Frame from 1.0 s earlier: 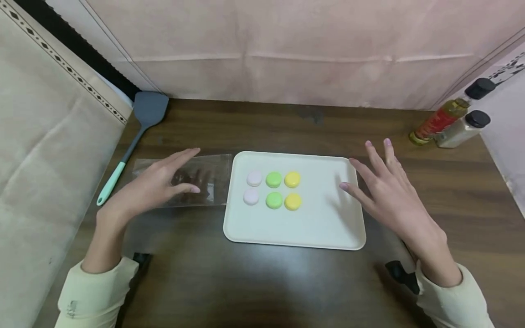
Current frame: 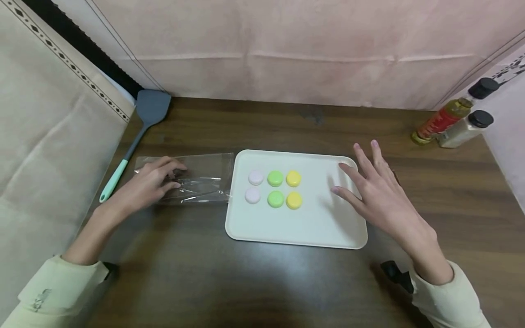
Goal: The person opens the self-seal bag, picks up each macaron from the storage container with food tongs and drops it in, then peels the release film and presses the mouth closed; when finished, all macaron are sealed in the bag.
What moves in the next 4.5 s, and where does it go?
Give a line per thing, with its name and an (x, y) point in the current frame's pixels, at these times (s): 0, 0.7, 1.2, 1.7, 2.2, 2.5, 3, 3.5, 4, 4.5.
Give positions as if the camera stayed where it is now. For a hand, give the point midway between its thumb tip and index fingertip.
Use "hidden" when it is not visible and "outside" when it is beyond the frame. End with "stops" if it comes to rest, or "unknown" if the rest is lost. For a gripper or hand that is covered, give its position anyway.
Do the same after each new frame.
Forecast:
metal food tongs: hidden (406, 228) (411, 228) (413, 214) (413, 206) (421, 193) (377, 191) (351, 190) (341, 191) (336, 189)
left hand: (181, 177) (170, 177) (168, 176) (161, 177) stops
right hand: (336, 179) (383, 208) (405, 227) (416, 229) (419, 220) (421, 214) (386, 212) (357, 195) (342, 194) (340, 194)

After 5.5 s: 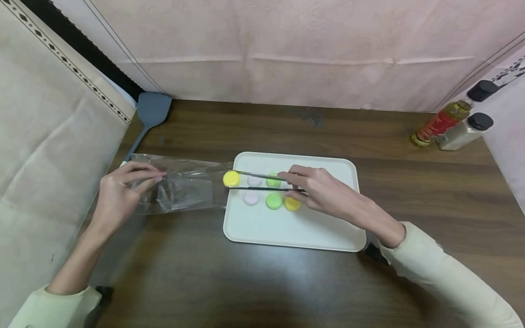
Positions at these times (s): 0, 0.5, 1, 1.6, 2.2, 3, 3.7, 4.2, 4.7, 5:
metal food tongs: (274, 184) (250, 184) (216, 181) (195, 188) (190, 188) (270, 183) (338, 212) (335, 215) (330, 211) (307, 203)
yellow macaron: (231, 179) (209, 185) (173, 183) (154, 192) (148, 195) stops
yellow macaron: (292, 203) (292, 203) (292, 203) (292, 203) (292, 203) (292, 203) (292, 203) (293, 201) (287, 197) (262, 192)
right hand: (281, 187) (254, 187) (220, 184) (198, 191) (194, 194) (275, 187) (346, 219) (339, 224) (335, 219) (315, 208)

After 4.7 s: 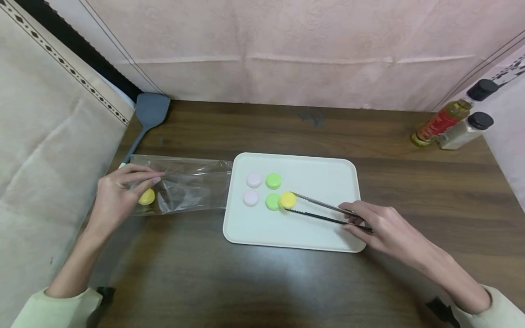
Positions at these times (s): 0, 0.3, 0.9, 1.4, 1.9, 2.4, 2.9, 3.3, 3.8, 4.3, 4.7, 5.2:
metal food tongs: (331, 212) (308, 204) (255, 187) (234, 181) (216, 179) (210, 180) (197, 179) (190, 178) (192, 180) (267, 183) (313, 210) (316, 214)
yellow macaron: (288, 200) (263, 193) (212, 184) (191, 180) (175, 176) (171, 176) (160, 176) stops
right hand: (336, 219) (316, 209) (261, 190) (241, 185) (222, 184) (215, 182) (201, 182) (195, 183) (199, 181) (272, 187) (320, 216) (322, 220)

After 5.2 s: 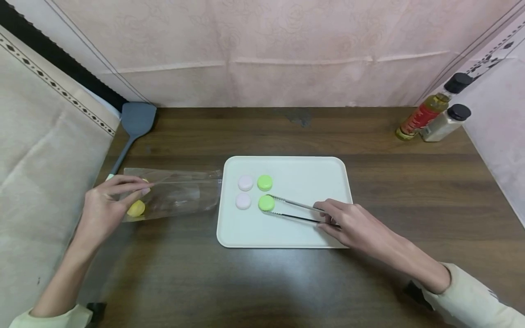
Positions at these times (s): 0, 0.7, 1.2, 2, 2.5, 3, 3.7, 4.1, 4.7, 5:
metal food tongs: (308, 212) (285, 196) (257, 187) (205, 192) (195, 196) (192, 196) (260, 188) (307, 192) (316, 192) (311, 190)
green macaron: (267, 203) (242, 188) (214, 187) (162, 199) (154, 205) stops
right hand: (314, 219) (293, 201) (263, 194) (213, 197) (202, 203) (198, 204) (265, 192) (316, 198) (323, 198) (316, 197)

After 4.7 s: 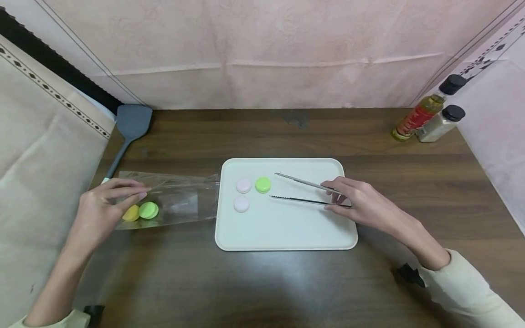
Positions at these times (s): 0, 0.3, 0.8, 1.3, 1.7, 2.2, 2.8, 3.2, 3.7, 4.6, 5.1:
metal food tongs: (314, 193) (309, 191) (301, 188) (261, 197) (234, 192) (212, 185) (193, 189) (192, 188) (192, 190) (292, 208) (290, 212)
green macaron: (262, 185) (262, 185) (260, 178) (218, 194) (191, 195) (170, 190) (153, 192) stops
right hand: (321, 200) (314, 198) (304, 192) (268, 200) (241, 197) (214, 187) (202, 195) (200, 194) (200, 196) (299, 213) (297, 217)

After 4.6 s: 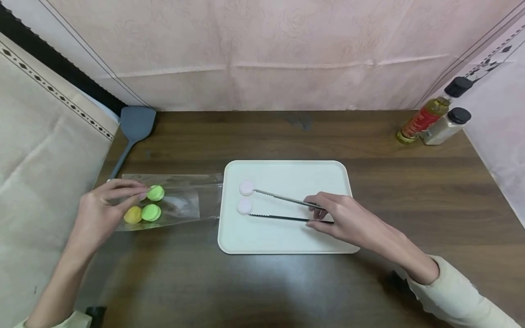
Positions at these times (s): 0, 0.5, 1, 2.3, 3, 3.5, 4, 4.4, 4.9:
metal food tongs: (295, 210) (294, 214) (286, 213) (229, 205) (209, 206) (209, 205) (238, 205) (277, 196) (290, 195)
pale lilac macaron: (244, 206) (244, 206) (244, 206) (187, 207) (168, 208) stops
right hand: (302, 216) (300, 220) (291, 219) (240, 211) (220, 212) (217, 212) (251, 205) (284, 203) (297, 203)

